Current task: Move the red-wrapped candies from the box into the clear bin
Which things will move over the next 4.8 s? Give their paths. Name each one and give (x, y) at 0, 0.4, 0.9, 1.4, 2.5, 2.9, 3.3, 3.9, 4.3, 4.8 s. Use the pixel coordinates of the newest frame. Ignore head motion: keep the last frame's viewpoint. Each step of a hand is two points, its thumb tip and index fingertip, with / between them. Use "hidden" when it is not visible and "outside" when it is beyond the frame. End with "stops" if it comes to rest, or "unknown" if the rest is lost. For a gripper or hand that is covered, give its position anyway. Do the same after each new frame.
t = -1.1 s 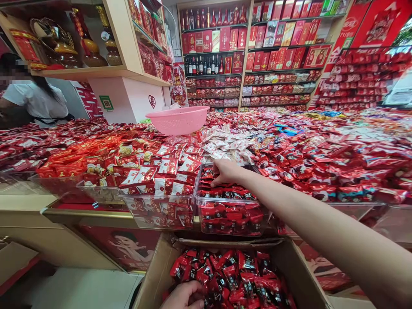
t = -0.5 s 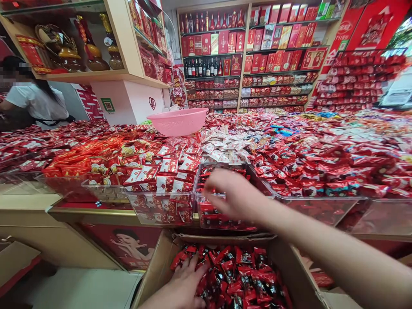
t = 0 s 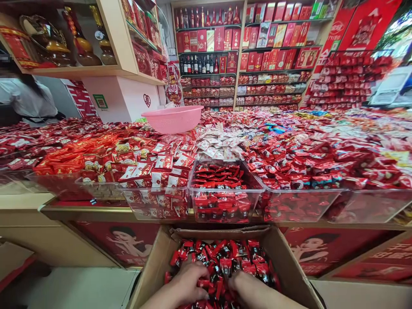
handful of red-wrapped candies: hidden (207, 257) (210, 269) (198, 277) (201, 255) (199, 255) (200, 244) (203, 246) (205, 263) (198, 266)
red-wrapped candy: hidden hidden (225, 248) (218, 251) (213, 176) (211, 183) hidden hidden hidden hidden
red-wrapped candy: hidden hidden hidden hidden hidden hidden hidden (224, 230) (214, 247) (202, 238)
left hand: (206, 302)/(207, 284) (210, 271)/(217, 244) (215, 247)/(216, 254) (206, 248)/(214, 259) (213, 252)/(214, 255) (211, 252)/(213, 255) (200, 232)/(208, 234) (215, 241)/(212, 242) (218, 254)/(214, 252) (203, 242)/(205, 239)
right hand: (240, 301)/(233, 296) (230, 242)/(229, 240) (228, 239)/(230, 246) (227, 252)/(224, 251) (216, 178)/(218, 176) (215, 188)/(214, 187) (210, 226)/(212, 223) (229, 242)/(232, 246) (225, 253)/(224, 251) (209, 264)/(202, 256)

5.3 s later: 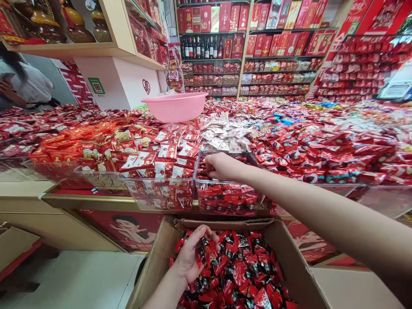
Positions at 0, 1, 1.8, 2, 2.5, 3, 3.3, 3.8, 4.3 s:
handful of red-wrapped candies: (206, 251) (206, 249) (220, 259) (222, 255) (219, 259) stops
red-wrapped candy: hidden hidden (225, 234) (229, 231) (227, 237) (246, 213) (239, 166) (236, 161) hidden
left hand: (205, 227)/(210, 232) (206, 229)/(211, 232) (226, 242)/(228, 236) (227, 240)/(227, 232) (221, 232)/(227, 225) (215, 230)/(226, 228) (222, 236)/(230, 239) (224, 251)/(229, 241) (225, 259)/(228, 243)
right hand: (212, 173)/(210, 172) (208, 175)/(210, 175) (234, 243)/(234, 244) (234, 243)/(235, 241) (235, 239)/(235, 239) (257, 214)/(250, 207) (243, 164)/(238, 166) (239, 164)/(240, 166) (239, 176)/(236, 176)

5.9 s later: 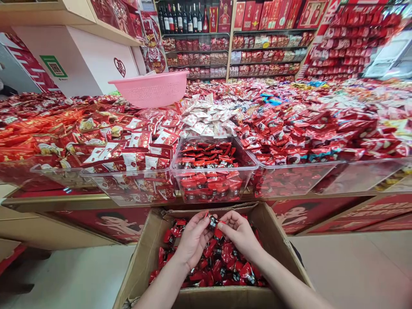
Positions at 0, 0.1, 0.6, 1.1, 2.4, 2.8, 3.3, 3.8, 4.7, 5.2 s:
red-wrapped candy: (213, 222) (213, 222) (230, 139) hidden hidden hidden hidden hidden hidden hidden
red-wrapped candy: hidden hidden hidden hidden hidden (214, 222) (218, 223) (214, 228) (198, 152) (194, 157)
handful of red-wrapped candies: hidden hidden hidden hidden hidden hidden hidden (204, 238) (198, 233) (197, 232)
left hand: (207, 219)/(207, 212) (208, 219)/(207, 213) (201, 217)/(206, 212) (202, 221)/(206, 216) (210, 273)/(208, 265) (208, 228)/(208, 224) (220, 257)/(224, 247) (209, 236)/(207, 227) (202, 234)/(202, 226) (202, 235)/(203, 226)
right hand: (219, 224)/(222, 223) (217, 227)/(219, 222) (242, 142)/(227, 140) (225, 160)/(223, 158) (222, 264)/(216, 260) (220, 228)/(218, 219) (221, 218)/(217, 220) (215, 230)/(217, 228) (199, 153)/(199, 152) (197, 157)/(195, 158)

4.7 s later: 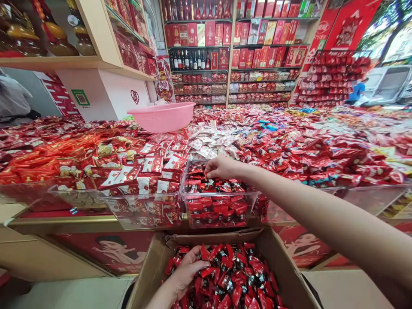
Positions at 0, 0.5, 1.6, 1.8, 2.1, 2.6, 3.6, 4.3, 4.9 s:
handful of red-wrapped candies: (205, 260) (205, 259) (205, 260) (205, 260) (205, 260) (205, 255) (213, 252) (209, 250) (209, 250)
left hand: (210, 262)/(209, 252) (210, 264)/(210, 253) (210, 266)/(210, 254) (209, 266)/(210, 254) (210, 266)/(211, 252) (209, 259)/(210, 251) (213, 258)/(211, 253) (205, 254)/(204, 251) (207, 255)/(204, 252)
right hand: (208, 175)/(207, 174) (206, 179)/(204, 180) (212, 187)/(213, 184) (216, 175)/(215, 175) (222, 176)/(219, 176) (209, 170)/(211, 171) (223, 248)/(222, 248) (216, 184)/(212, 181) (222, 184)/(224, 182)

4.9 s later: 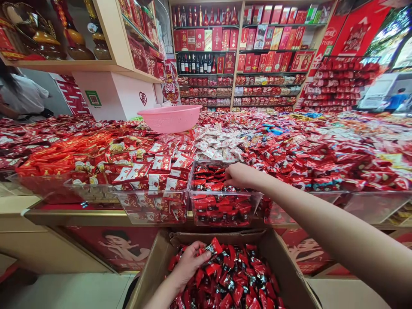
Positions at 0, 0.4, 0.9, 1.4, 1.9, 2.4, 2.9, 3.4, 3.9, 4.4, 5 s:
right hand: (227, 184)/(229, 182) (230, 197)/(227, 191) (233, 191)/(231, 190) (233, 188)/(230, 184) (235, 187)/(231, 188) (238, 194)/(233, 194) (239, 187)/(236, 189) (217, 182)/(218, 182) (235, 192)/(229, 187) (232, 192)/(230, 184) (218, 193)/(209, 190)

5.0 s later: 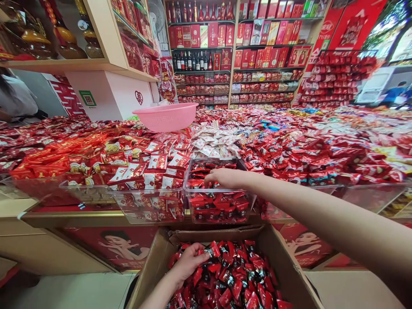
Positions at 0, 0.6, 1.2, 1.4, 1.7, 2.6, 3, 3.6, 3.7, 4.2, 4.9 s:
handful of red-wrapped candies: (212, 251) (212, 252) (211, 252) (211, 250) (211, 249) (212, 279) (211, 284) (220, 272) (217, 273) (205, 266) (208, 263)
red-wrapped candy: hidden hidden hidden hidden hidden (221, 238) (231, 241) (232, 236) (226, 230) (223, 165) hidden
left hand: (209, 253)/(206, 252) (209, 255)/(207, 252) (209, 254)/(206, 253) (208, 254)/(208, 253) (209, 255)/(208, 253) (219, 252)/(213, 246) (223, 242)/(231, 267) (231, 246)/(238, 245) (226, 243)/(233, 241) (208, 242)/(211, 237) (206, 260)/(205, 248)
right hand: (214, 191)/(206, 188) (213, 190)/(213, 186) (213, 185)/(214, 182) (213, 181)/(215, 179) (210, 182)/(216, 179) (230, 234)/(228, 228) (241, 250)/(230, 220) (238, 235)/(239, 227) (234, 251)/(237, 225) (228, 173)/(223, 173) (214, 168)/(207, 145)

